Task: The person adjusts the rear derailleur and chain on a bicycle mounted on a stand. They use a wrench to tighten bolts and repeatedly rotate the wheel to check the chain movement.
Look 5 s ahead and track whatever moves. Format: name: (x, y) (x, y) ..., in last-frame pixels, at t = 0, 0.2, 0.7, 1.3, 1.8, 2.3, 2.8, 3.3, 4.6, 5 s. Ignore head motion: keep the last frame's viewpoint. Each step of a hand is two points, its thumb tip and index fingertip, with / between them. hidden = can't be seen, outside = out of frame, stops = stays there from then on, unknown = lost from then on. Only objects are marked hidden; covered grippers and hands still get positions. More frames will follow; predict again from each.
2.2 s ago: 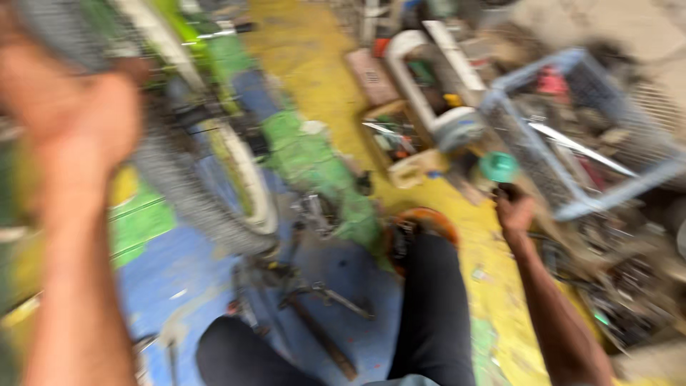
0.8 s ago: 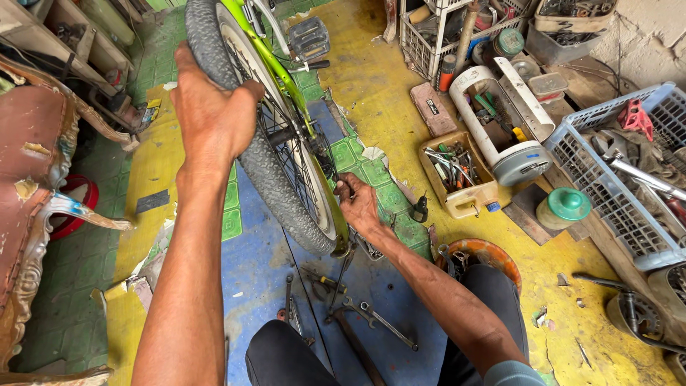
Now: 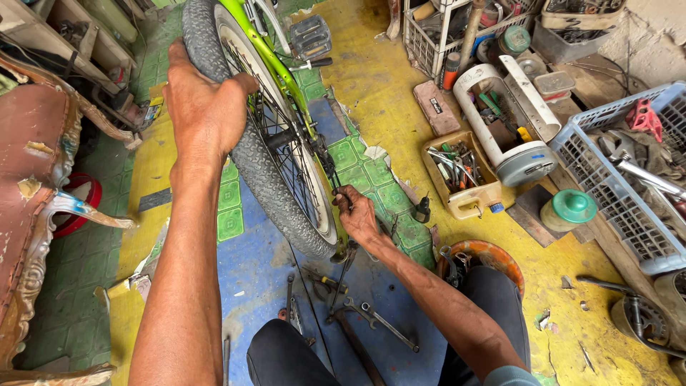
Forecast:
green bicycle: (273, 118) (274, 122) (271, 130) (274, 139) (277, 143) (279, 138) (279, 142) (280, 143) (284, 126) (288, 125)
left hand: (249, 81)/(208, 48) (250, 84)/(207, 46) (251, 78)/(202, 39) (256, 72)/(186, 41) (257, 76)/(193, 44) (254, 69)/(192, 38) (258, 69)/(205, 45) (256, 68)/(234, 59) (266, 161)/(262, 159) (256, 164)/(256, 159)
right hand: (340, 195)/(336, 191) (337, 200)/(335, 196) (338, 195)/(337, 186) (329, 179)/(332, 172) (338, 170)/(337, 171) (338, 147)/(338, 152) (336, 152)/(334, 125) (334, 151)/(327, 125) (321, 157)/(340, 167) (332, 158)/(338, 153)

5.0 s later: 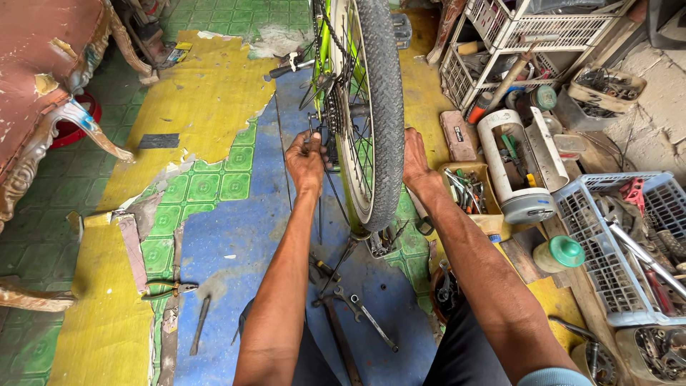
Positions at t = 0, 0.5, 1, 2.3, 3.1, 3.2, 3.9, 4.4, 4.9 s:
green bicycle: (358, 102) (358, 101) (353, 99) (365, 110) (349, 105) (350, 106) (348, 96) stops
left hand: (320, 127)/(318, 124) (325, 132)/(323, 125) (317, 126)/(295, 117) (386, 41)/outside (322, 179)/(322, 183) (332, 185)/(334, 188) (366, 234)/(328, 201) (379, 219)/(344, 202) (381, 225)/(347, 205)
right hand: (385, 145)/(390, 142) (385, 144)/(389, 145) (379, 131)/(386, 124) stops

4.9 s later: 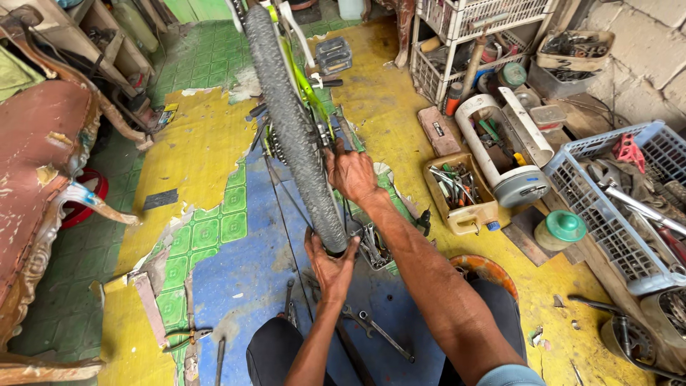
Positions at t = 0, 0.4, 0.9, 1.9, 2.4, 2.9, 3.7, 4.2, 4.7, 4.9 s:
green bicycle: (295, 123) (296, 123) (293, 124) (297, 123) (298, 122) (298, 123) (309, 164) (312, 151) (330, 155) (295, 139)
left hand: (356, 240)/(321, 227) (335, 252)/(311, 228) (355, 212)/(318, 191) (351, 215)/(319, 197) (350, 216)/(319, 196) (349, 214)/(320, 198) (347, 215)/(309, 203) (326, 225)/(288, 206) (317, 212)/(295, 204) (315, 226)/(298, 220)
right hand: (329, 152)/(339, 141) (329, 151)/(338, 141) (329, 151)/(340, 139) (346, 161)/(343, 146) (347, 158)/(345, 147) (344, 168)/(344, 158) (410, 196)/(407, 187) (539, 223)/(542, 219) (654, 225)/(663, 217) (654, 239)/(662, 237)

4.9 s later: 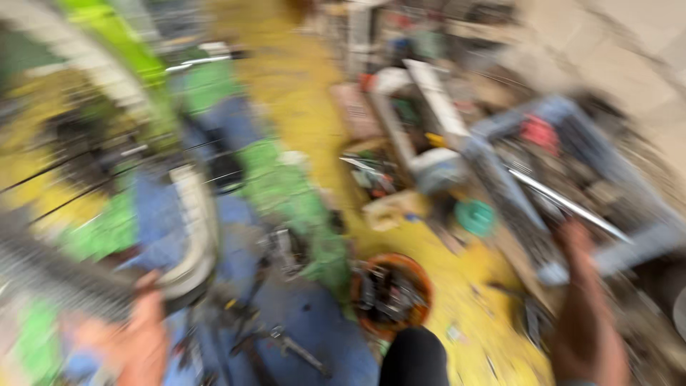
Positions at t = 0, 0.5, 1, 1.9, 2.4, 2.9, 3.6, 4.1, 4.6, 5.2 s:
green bicycle: (102, 155) (94, 159) (91, 157) (85, 153) (81, 150) (77, 145) stops
large silver adjustable wrench: (540, 211) (539, 199) (538, 188) (257, 259) (209, 256) (214, 273) (214, 270) (218, 261) (212, 255) (212, 260)
left hand: (154, 272)/(121, 271) (158, 271)/(107, 259) (170, 272)/(133, 258) (185, 267)/(142, 249) (186, 263)/(140, 245) (186, 262)/(138, 247) (187, 260)/(141, 241) (188, 261)/(141, 241) (190, 261)/(149, 238) (188, 260)/(140, 239)

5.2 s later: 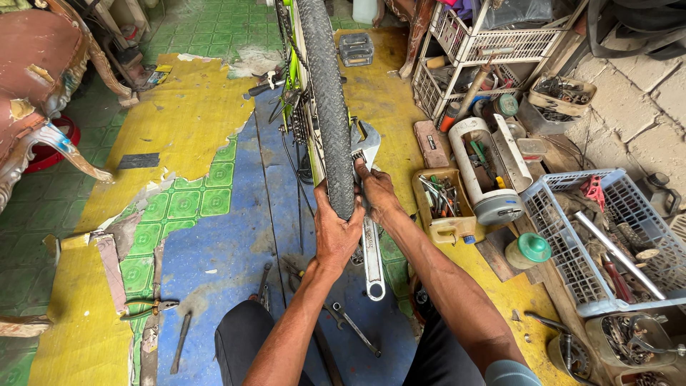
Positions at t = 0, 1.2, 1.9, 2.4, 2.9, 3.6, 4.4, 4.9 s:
green bicycle: (322, 105) (321, 100) (321, 114) (323, 120) stops
large silver adjustable wrench: (370, 206) (374, 209) (469, 142) (474, 136) (477, 123) (471, 116) (472, 103) (470, 112)
left hand: (360, 200)/(333, 177) (363, 200)/(339, 177) (393, 183)/(363, 158) (371, 162)/(356, 149) (351, 149)/(354, 137) (363, 151)/(353, 150) (371, 143)/(356, 151) (349, 148)/(351, 130)
right hand: (358, 159)/(355, 178) (359, 158)/(356, 175) (407, 141)/(424, 138) (418, 135)/(430, 129) (416, 129)/(426, 127) (389, 136)/(415, 121) (396, 127)/(424, 120) (394, 132)/(418, 122)

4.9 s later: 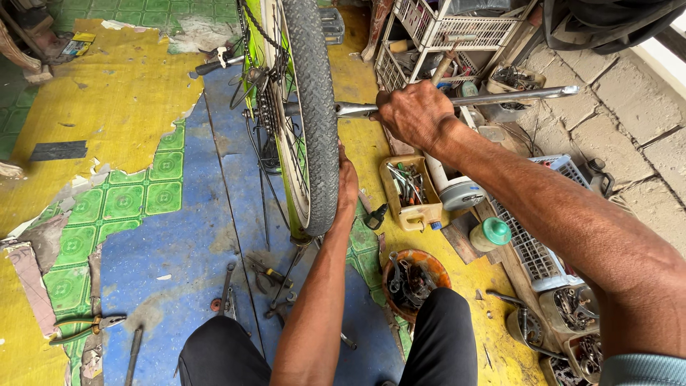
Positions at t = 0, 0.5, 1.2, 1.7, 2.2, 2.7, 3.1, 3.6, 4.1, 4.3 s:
green bicycle: (296, 107) (294, 108) (291, 106) (299, 109) (294, 107) (294, 108) (296, 113) (284, 103) (276, 91) (277, 103)
large silver adjustable wrench: (454, 101) (453, 111) (442, 115) (451, 110) (451, 112) (441, 104) (436, 108) (436, 114) (496, 189) (520, 265)
left hand: (325, 138)/(327, 118) (335, 136)/(322, 140) (337, 138)/(326, 146) (358, 278)/(359, 265) (265, 160)/(276, 174) (266, 162)/(277, 177) (265, 163)/(275, 178) (266, 161)/(279, 176) (257, 171)/(250, 156) (245, 184)/(244, 165)
right hand: (375, 121)/(399, 110) (382, 122)/(403, 112) (384, 121)/(402, 114) (389, 116)/(396, 100) (393, 118)/(393, 103) (382, 114)/(400, 107) (381, 121)/(410, 119) (388, 120)/(391, 110) (477, 186)/(484, 200) (494, 245)/(503, 254)

